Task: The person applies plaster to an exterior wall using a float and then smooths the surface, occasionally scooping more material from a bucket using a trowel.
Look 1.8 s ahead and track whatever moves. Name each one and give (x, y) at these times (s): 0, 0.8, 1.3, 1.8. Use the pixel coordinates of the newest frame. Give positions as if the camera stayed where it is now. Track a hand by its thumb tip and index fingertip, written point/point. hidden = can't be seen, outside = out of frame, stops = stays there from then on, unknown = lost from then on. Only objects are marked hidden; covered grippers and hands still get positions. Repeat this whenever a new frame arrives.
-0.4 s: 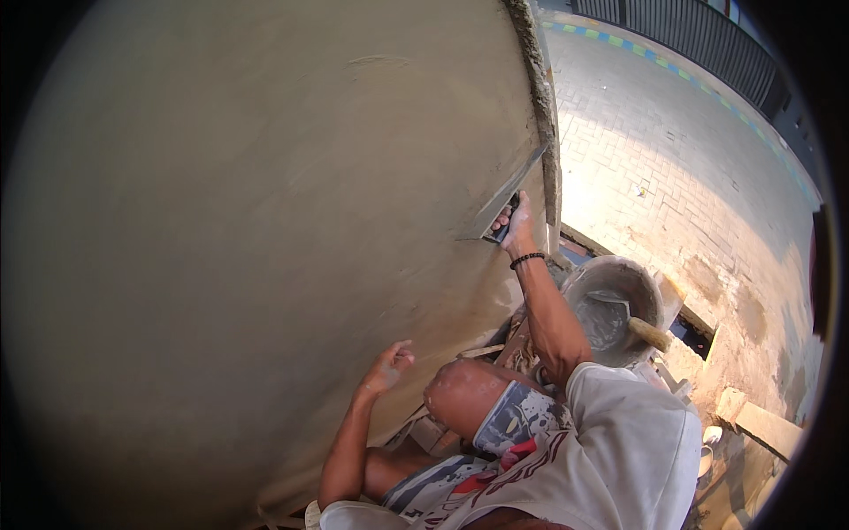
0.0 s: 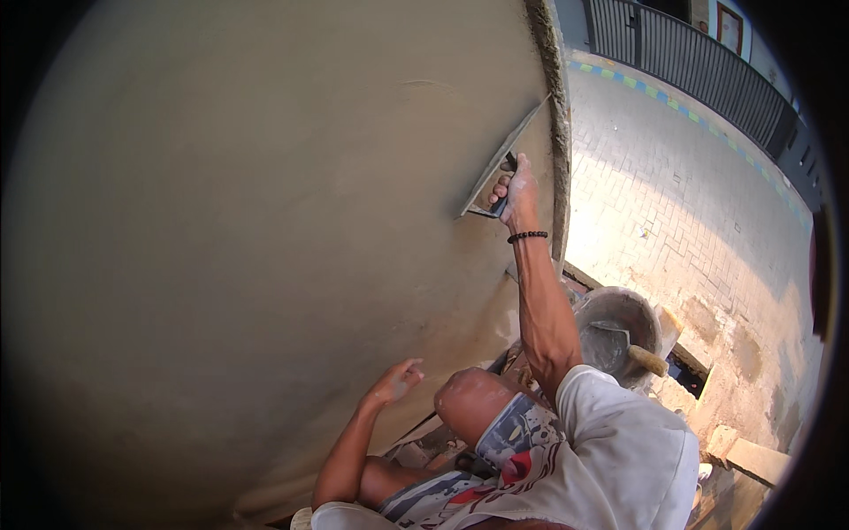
rectangular plastering float: (503, 160) (508, 95) (382, 135) (515, 58)
left hand: (422, 378)/(421, 363) (410, 365)/(408, 351) (421, 376)/(418, 363) (416, 375)/(413, 362)
right hand: (521, 156)/(506, 168) (526, 83)/(499, 89) (428, 131)/(444, 125) (522, 56)/(529, 73)

